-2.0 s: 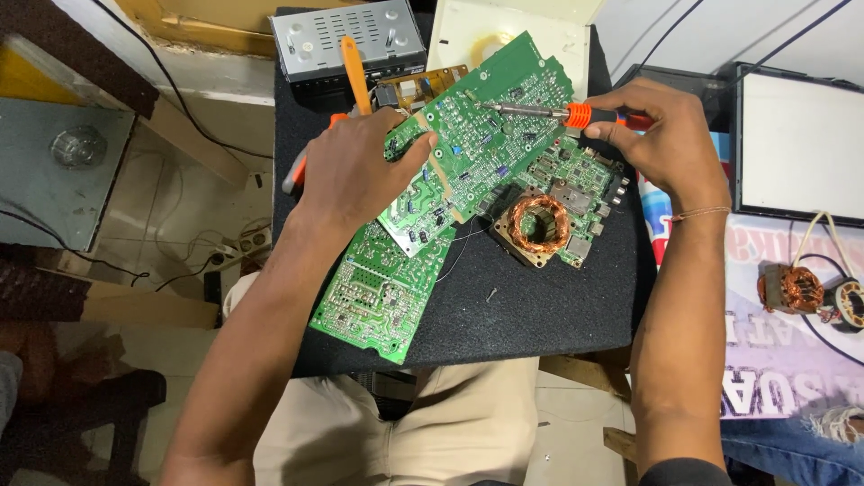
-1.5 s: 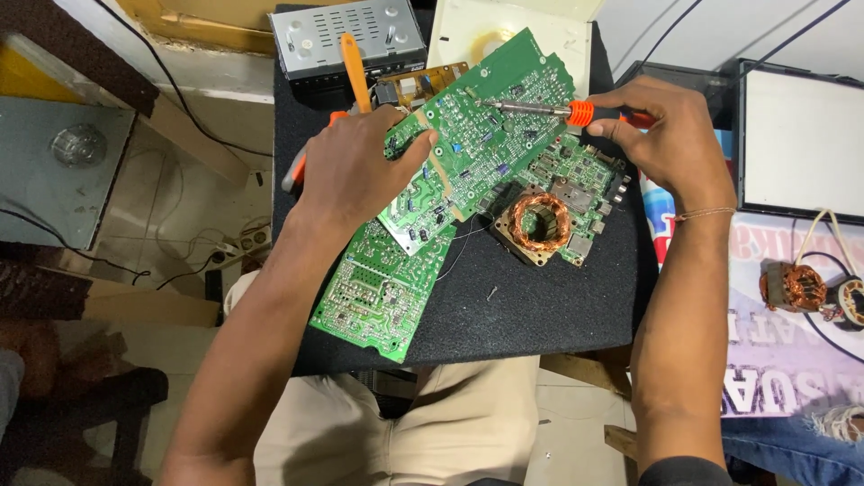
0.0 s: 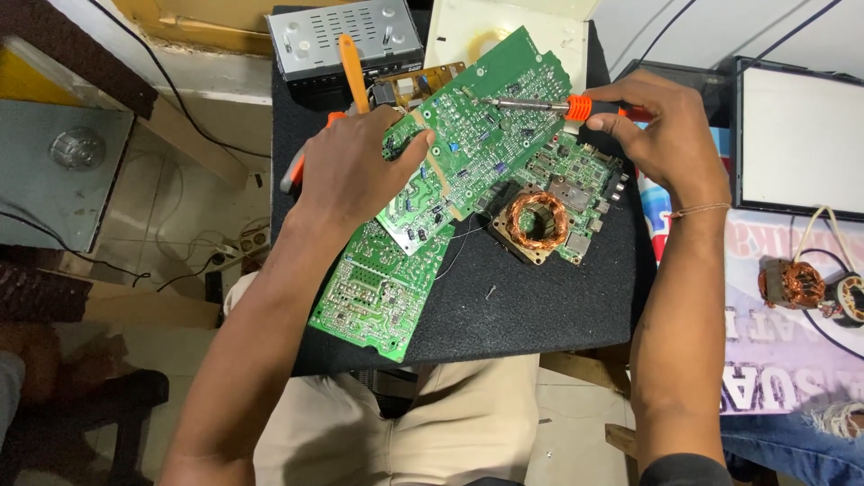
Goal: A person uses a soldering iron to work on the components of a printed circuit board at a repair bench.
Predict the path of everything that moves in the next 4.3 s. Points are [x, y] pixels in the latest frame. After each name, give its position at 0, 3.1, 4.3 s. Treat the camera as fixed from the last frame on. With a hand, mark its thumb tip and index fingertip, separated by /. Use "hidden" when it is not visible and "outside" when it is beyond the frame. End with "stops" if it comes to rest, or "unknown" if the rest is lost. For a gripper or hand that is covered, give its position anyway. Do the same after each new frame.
left hand: [428, 139]/[401, 120] outside [447, 91]/[457, 72]

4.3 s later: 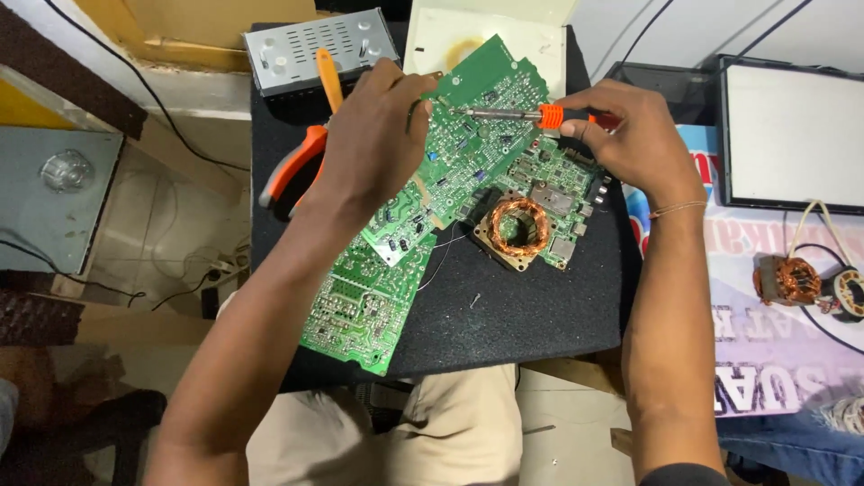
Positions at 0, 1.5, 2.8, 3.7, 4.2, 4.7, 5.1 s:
right hand: [558, 129]/[553, 107] [558, 128]/[556, 107] [564, 134]/[555, 122] [557, 144]/[564, 122] [559, 144]/[565, 116] stops

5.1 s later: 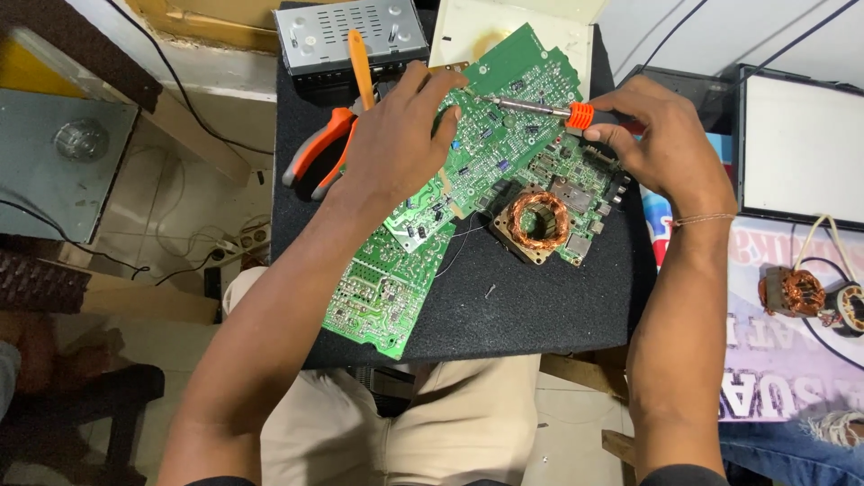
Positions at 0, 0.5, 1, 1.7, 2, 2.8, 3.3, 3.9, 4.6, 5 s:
soldering iron with orange collar: [578, 115] [578, 115] [574, 117] [576, 122] [574, 120] [571, 120] [595, 103] [604, 102] [614, 93] [643, 67]
large green circuit board: [468, 135] [468, 135] [468, 135] [468, 135] [468, 135] [468, 135] [468, 135] [473, 140] [481, 124] [484, 81]
left hand: [454, 106]/[462, 81] [454, 106]/[462, 82] [456, 106]/[463, 82] [455, 106]/[461, 83] [454, 105]/[462, 84] [526, 181]/[545, 183] [567, 389]/[553, 389] [440, 128]/[402, 109] [472, 126]/[441, 127] [474, 67]/[434, 59]
right hand: [583, 133]/[588, 111] [582, 132]/[590, 107] [581, 132]/[587, 106] [583, 138]/[581, 110] [582, 133]/[586, 109] [582, 133]/[583, 116] [599, 118]/[599, 106] [602, 119]/[614, 105] [612, 112]/[626, 95] [637, 85]/[645, 76]

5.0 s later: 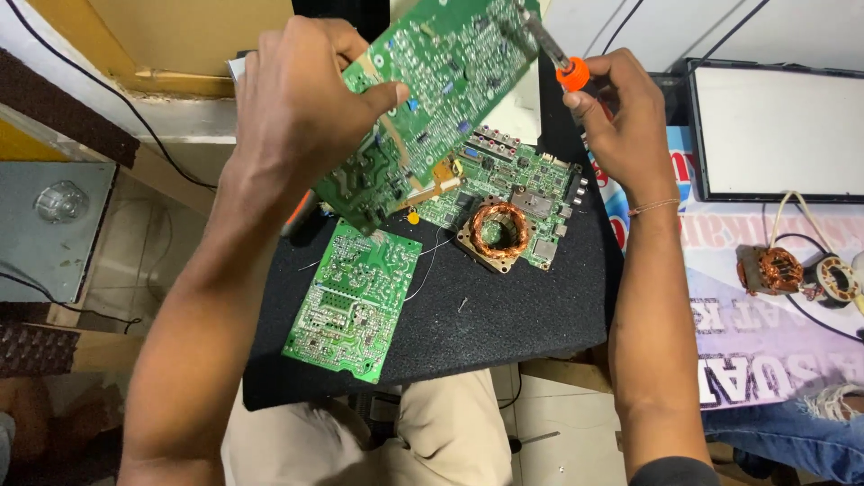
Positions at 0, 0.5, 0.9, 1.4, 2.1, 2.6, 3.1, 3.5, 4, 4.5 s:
soldering iron with orange collar: [571, 73] [534, 100] [520, 107] [543, 102] [603, 90] [588, 147] [581, 123] [580, 110] [603, 91] [578, 88]
large green circuit board: [421, 103] [407, 98] [407, 96] [405, 97] [413, 101] [406, 124] [415, 115] [412, 115] [409, 116] [418, 117]
left hand: [408, 91]/[368, 88] [390, 97]/[361, 63] [386, 109]/[358, 79] [386, 107]/[354, 66] [397, 105]/[362, 62] [397, 102]/[364, 56] [393, 102]/[358, 61] [392, 99]/[360, 54] [394, 97]/[355, 55] [397, 106]/[370, 59]
right hand: [568, 89]/[575, 81] [538, 116]/[540, 98] [525, 124]/[528, 105] [561, 121]/[553, 99] [615, 116]/[622, 85] [604, 148]/[592, 131] [592, 123]/[586, 102] [610, 96]/[596, 103] [621, 91]/[631, 98] [596, 88]/[602, 88]

